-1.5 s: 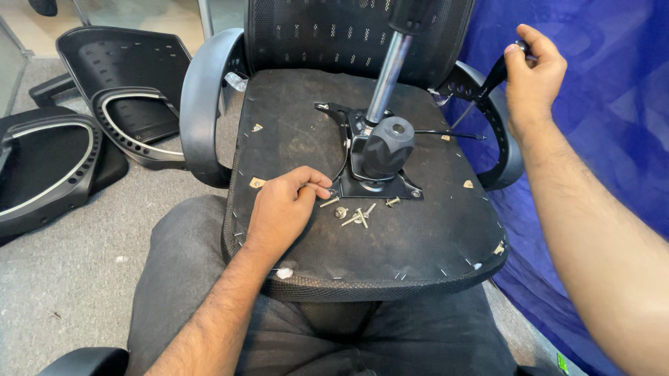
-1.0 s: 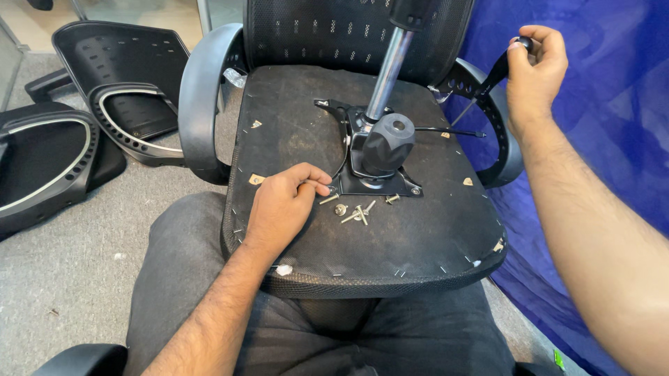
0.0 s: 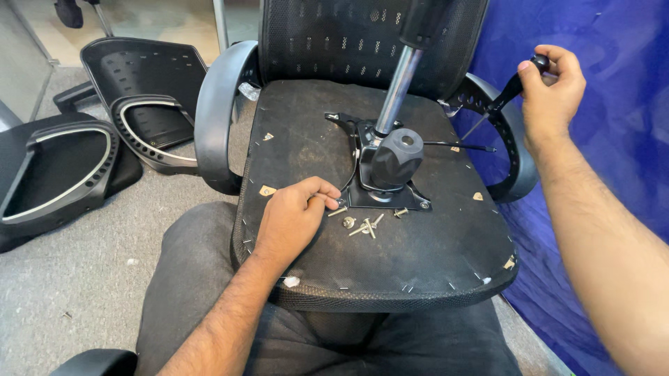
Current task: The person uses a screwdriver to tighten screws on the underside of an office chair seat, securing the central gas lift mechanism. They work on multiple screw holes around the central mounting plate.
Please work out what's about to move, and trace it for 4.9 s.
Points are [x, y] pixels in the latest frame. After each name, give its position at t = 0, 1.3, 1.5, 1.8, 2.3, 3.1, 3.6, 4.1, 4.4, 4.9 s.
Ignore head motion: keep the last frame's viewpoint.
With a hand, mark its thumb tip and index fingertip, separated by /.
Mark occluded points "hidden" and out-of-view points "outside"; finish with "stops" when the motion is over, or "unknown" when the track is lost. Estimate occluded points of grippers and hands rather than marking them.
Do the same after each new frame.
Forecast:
right hand: [521, 67]/[535, 52] [525, 69]/[530, 51] [520, 71]/[528, 56] [513, 70]/[522, 54] [513, 73]/[521, 55] [521, 70]/[528, 52] [529, 70]/[531, 50] [519, 72]/[530, 52] [523, 70]/[531, 49] [529, 70]/[535, 49]

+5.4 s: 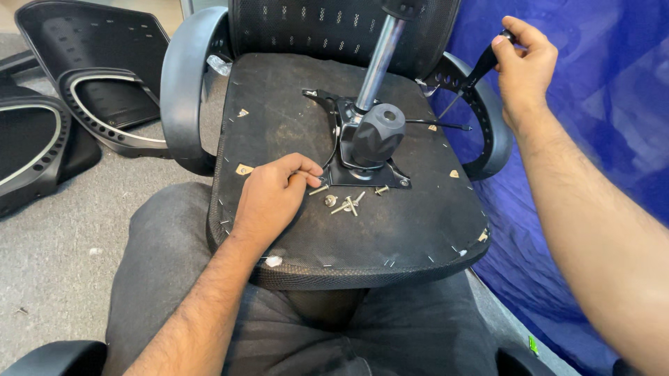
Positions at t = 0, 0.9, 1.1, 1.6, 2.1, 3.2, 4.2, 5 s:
right hand: [495, 41]/[503, 20] [492, 41]/[499, 23] [494, 41]/[501, 18] [494, 40]/[503, 21] [493, 41]/[504, 24] [495, 43]/[504, 30] [504, 43]/[512, 26] [510, 42]/[515, 22]

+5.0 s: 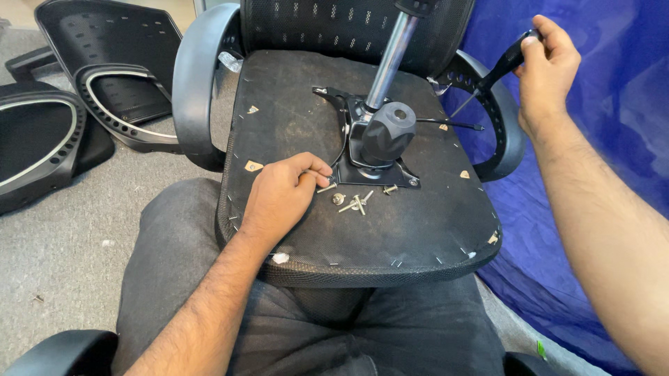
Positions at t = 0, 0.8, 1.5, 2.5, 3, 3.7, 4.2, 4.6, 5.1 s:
right hand: [526, 39]/[532, 18] [516, 34]/[522, 22] [532, 33]/[529, 14] [525, 35]/[531, 13] [521, 36]/[525, 16] [513, 35]/[517, 21] [515, 41]/[522, 22] stops

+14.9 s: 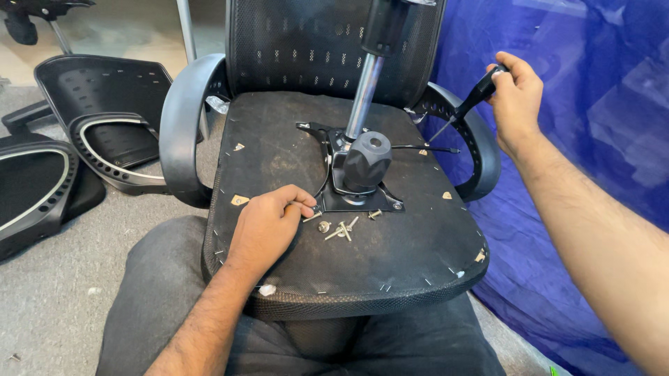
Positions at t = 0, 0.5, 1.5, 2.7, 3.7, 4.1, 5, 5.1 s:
right hand: [492, 72]/[495, 54] [480, 76]/[487, 57] [481, 72]/[485, 55] [478, 77]/[486, 57] [479, 77]/[492, 48] [478, 81]/[489, 54] [491, 84]/[498, 55] [485, 84]/[494, 62]

